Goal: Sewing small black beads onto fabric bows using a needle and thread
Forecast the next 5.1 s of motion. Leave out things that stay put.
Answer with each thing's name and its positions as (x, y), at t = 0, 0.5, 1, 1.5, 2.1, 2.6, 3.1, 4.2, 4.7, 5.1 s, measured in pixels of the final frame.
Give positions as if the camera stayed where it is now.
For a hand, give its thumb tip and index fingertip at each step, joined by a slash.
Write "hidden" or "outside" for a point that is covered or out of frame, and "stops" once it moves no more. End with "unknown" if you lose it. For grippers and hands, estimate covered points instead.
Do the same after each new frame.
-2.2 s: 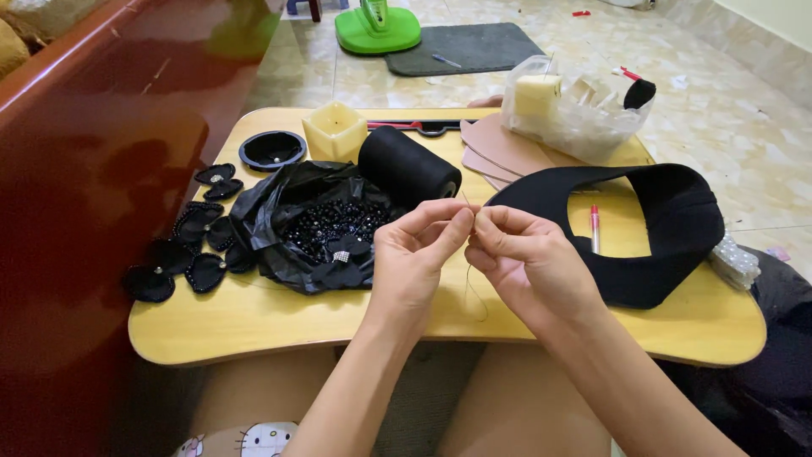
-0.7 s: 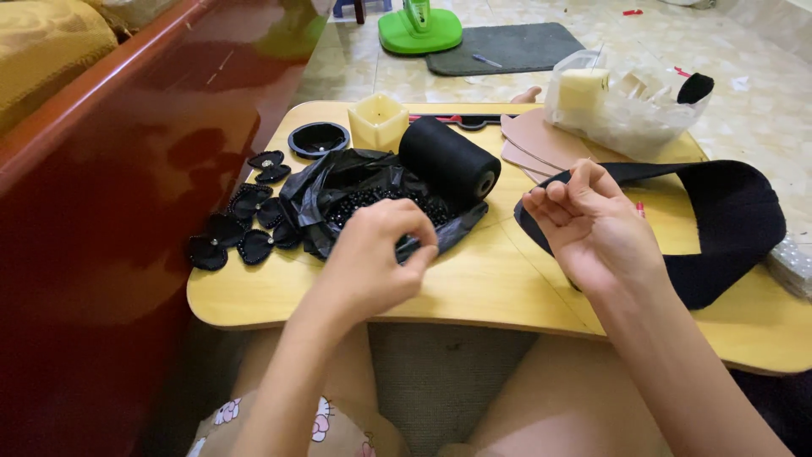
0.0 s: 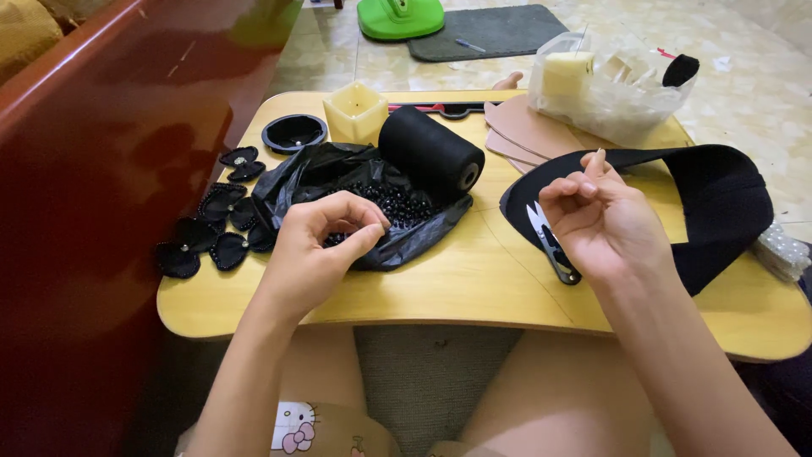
sewing needle with black thread: (596, 152) (585, 160) (581, 155) (577, 155) (593, 154) (610, 153) (622, 151) (587, 163) (442, 234) (465, 225)
left hand: (375, 233)/(378, 237) (388, 238)/(388, 241) (420, 267)/(432, 241) (503, 258)/(507, 247) (583, 277)/(568, 272) (448, 229)/(462, 234) (373, 214)/(389, 223) (367, 223)/(369, 232) (431, 235)/(442, 240) (439, 235)/(443, 228)
right hand: (590, 156)/(594, 158) (586, 157)/(578, 169) (580, 155)/(579, 164) (588, 148)/(583, 158) (604, 141)/(601, 153) (626, 142)/(618, 153) (632, 146)/(629, 155) (591, 150)/(588, 164) (446, 244)/(445, 246) (471, 228)/(470, 232)

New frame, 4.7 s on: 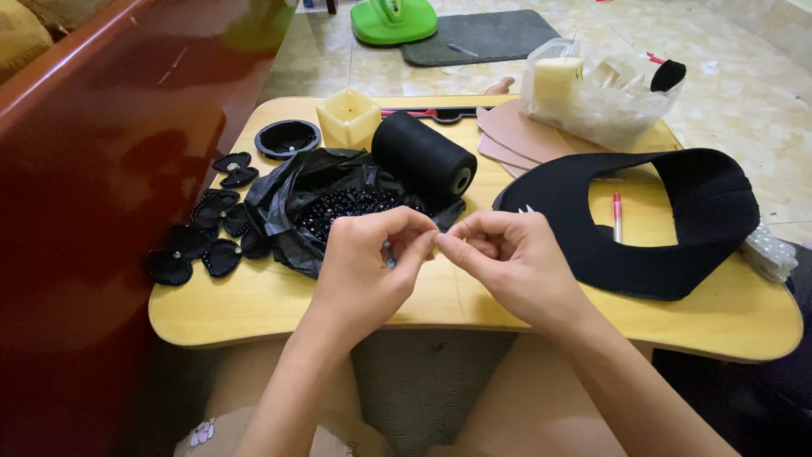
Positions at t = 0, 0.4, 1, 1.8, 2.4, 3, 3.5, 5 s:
black fabric bow with square rhinestone band: (358, 245) (358, 245) (358, 245) (358, 245) (358, 245) (355, 248) (398, 230) (386, 216)
sewing needle with black thread: (439, 236) (461, 227) (452, 230) (446, 227) (471, 219) (448, 238) (425, 228) (397, 211)
left hand: (427, 237)/(438, 242) (436, 237)/(440, 229) (439, 233)/(444, 239) (427, 248)/(430, 246) (375, 247)/(340, 222) (347, 237)/(341, 234) (374, 202)/(384, 205) (368, 202)/(372, 196)
right hand: (442, 246)/(441, 248) (468, 230)/(467, 234) (461, 237)/(461, 243) (459, 223)/(448, 228) (471, 220)/(464, 221) (454, 241)/(440, 248) (429, 233)/(425, 232) (394, 216)/(400, 232)

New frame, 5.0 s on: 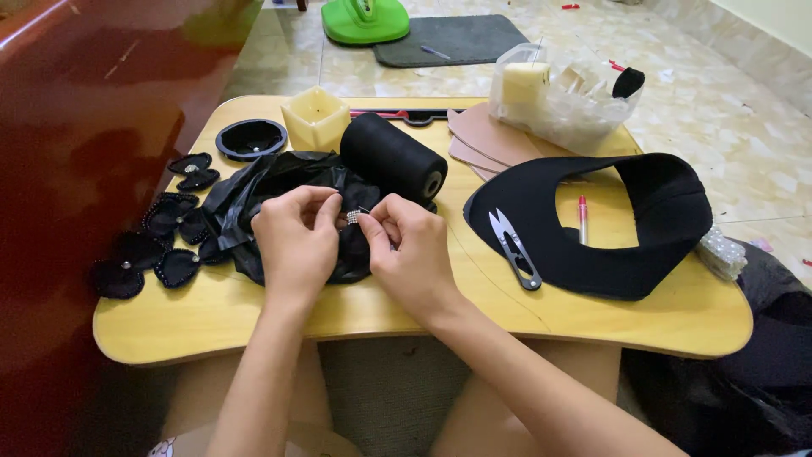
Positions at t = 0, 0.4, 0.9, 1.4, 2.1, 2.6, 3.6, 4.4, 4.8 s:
black fabric bow with square rhinestone band: (353, 217) (353, 218) (360, 216) (362, 217) (350, 215) (368, 210) (375, 202) (320, 204) (324, 197)
sewing needle with black thread: (363, 212) (363, 213) (364, 212) (376, 208) (365, 209) (381, 208) (388, 201) hidden hidden
left hand: (334, 203)/(339, 197) (330, 194)/(335, 199) (322, 189)/(329, 192) (322, 190)/(336, 206) (304, 177)/(307, 197) (279, 167)/(279, 190) (363, 193)/(365, 199) (339, 198)/(333, 187) (336, 198)/(332, 191)
right hand: (360, 218)/(367, 233) (360, 219)/(367, 236) (361, 219)/(368, 236) (373, 217)/(378, 236) (361, 216)/(368, 234) (379, 214)/(382, 233) (387, 208)/(387, 222) (525, 196)/(521, 208) (509, 203)/(521, 187)

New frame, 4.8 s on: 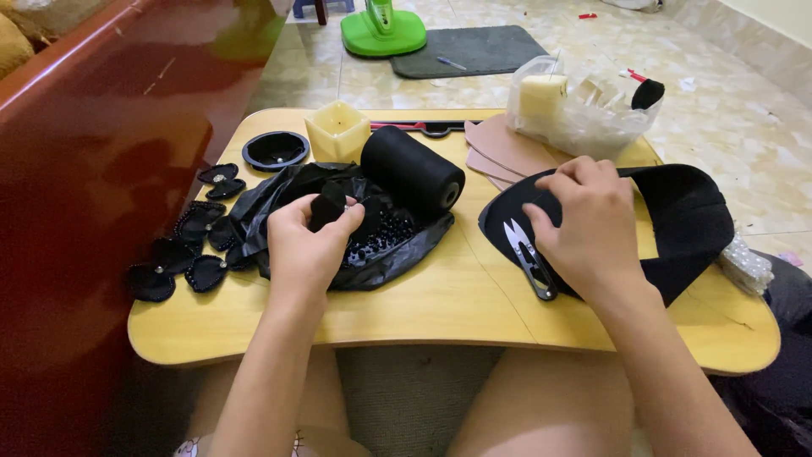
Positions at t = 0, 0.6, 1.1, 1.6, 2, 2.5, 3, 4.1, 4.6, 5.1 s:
black fabric bow with square rhinestone band: (345, 208) (350, 210) (347, 222) (351, 228) (352, 223) (351, 219) (340, 211) (296, 221) (328, 219) (329, 221)
black and silver thread snips: (529, 259) (446, 239) (379, 223) (375, 226) (361, 218) (358, 212) (415, 187) (506, 212) stops
left hand: (357, 209)/(353, 203) (355, 209)/(347, 221) (334, 206)/(339, 227) (345, 208)/(352, 215) (347, 205)/(348, 221) (348, 202)/(347, 217) (327, 192)/(331, 212) (280, 200)/(299, 212) (316, 192)/(329, 212) (316, 204)/(322, 209)
right hand: (527, 213)/(540, 196) (496, 215)/(504, 216) (375, 235)/(389, 245) (372, 238)/(392, 253) (370, 229)/(391, 253) (364, 215)/(384, 241) (432, 203)/(432, 211) (374, 190)/(386, 198) (378, 191)/(377, 208) (428, 198)/(424, 212)

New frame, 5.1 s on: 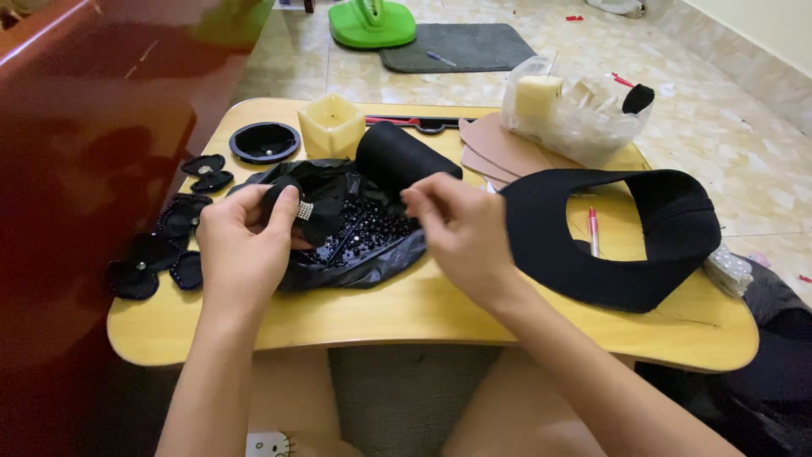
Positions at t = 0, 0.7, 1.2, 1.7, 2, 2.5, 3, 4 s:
black fabric bow with square rhinestone band: (304, 211) (341, 212) (342, 232) (362, 221) (389, 215) (367, 220) (366, 250) (362, 263)
left hand: (291, 192)/(298, 198) (320, 195)/(322, 191) (338, 227)/(358, 231) (396, 222)/(373, 224) (410, 215)/(400, 213) (394, 222)/(384, 222) (390, 255)/(380, 250) (386, 261)/(375, 261)
right hand: (411, 191)/(406, 205) (541, 200)/(530, 213) (444, 211)/(441, 209) (504, 222)/(497, 218) (522, 226)/(515, 223) (541, 227)/(534, 222) (563, 298)/(561, 296) (466, 417)/(476, 424)

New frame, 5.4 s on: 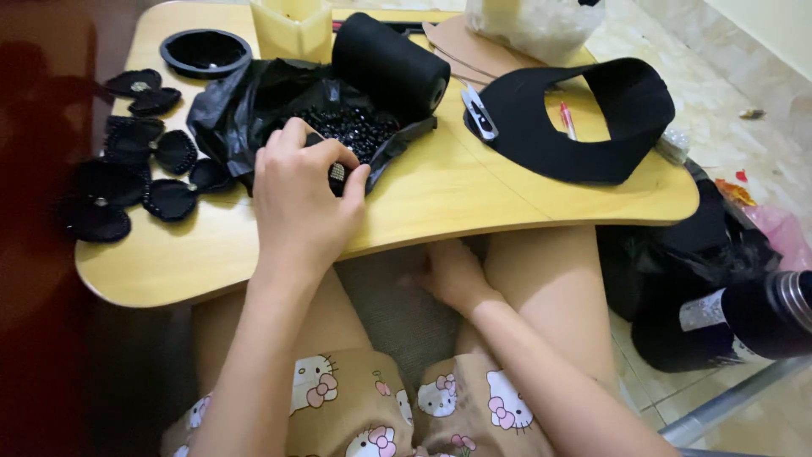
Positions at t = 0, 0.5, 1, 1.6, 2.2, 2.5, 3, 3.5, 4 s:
black fabric bow with square rhinestone band: (336, 173) (334, 171) (342, 173) (342, 192) (303, 166) (306, 166) (309, 171) (284, 161) (304, 159)
sewing needle with black thread: hidden hidden hidden hidden hidden hidden hidden (495, 123) (384, 112)
left hand: (359, 171)/(350, 173) (359, 168)/(350, 168) (376, 176)/(363, 174) (369, 208)/(370, 200) (332, 156)/(317, 133) (333, 154)/(316, 135) (333, 166)/(316, 149) (287, 150)/(279, 139) (338, 169)/(303, 144)
right hand: (409, 285)/(417, 242) (440, 396)/(407, 275) (459, 276)/(442, 241) (411, 187)/(390, 171) (410, 182)/(393, 183) (414, 182)/(398, 189) (450, 158)/(438, 149) (509, 122)/(501, 129) (389, 108)/(378, 106)

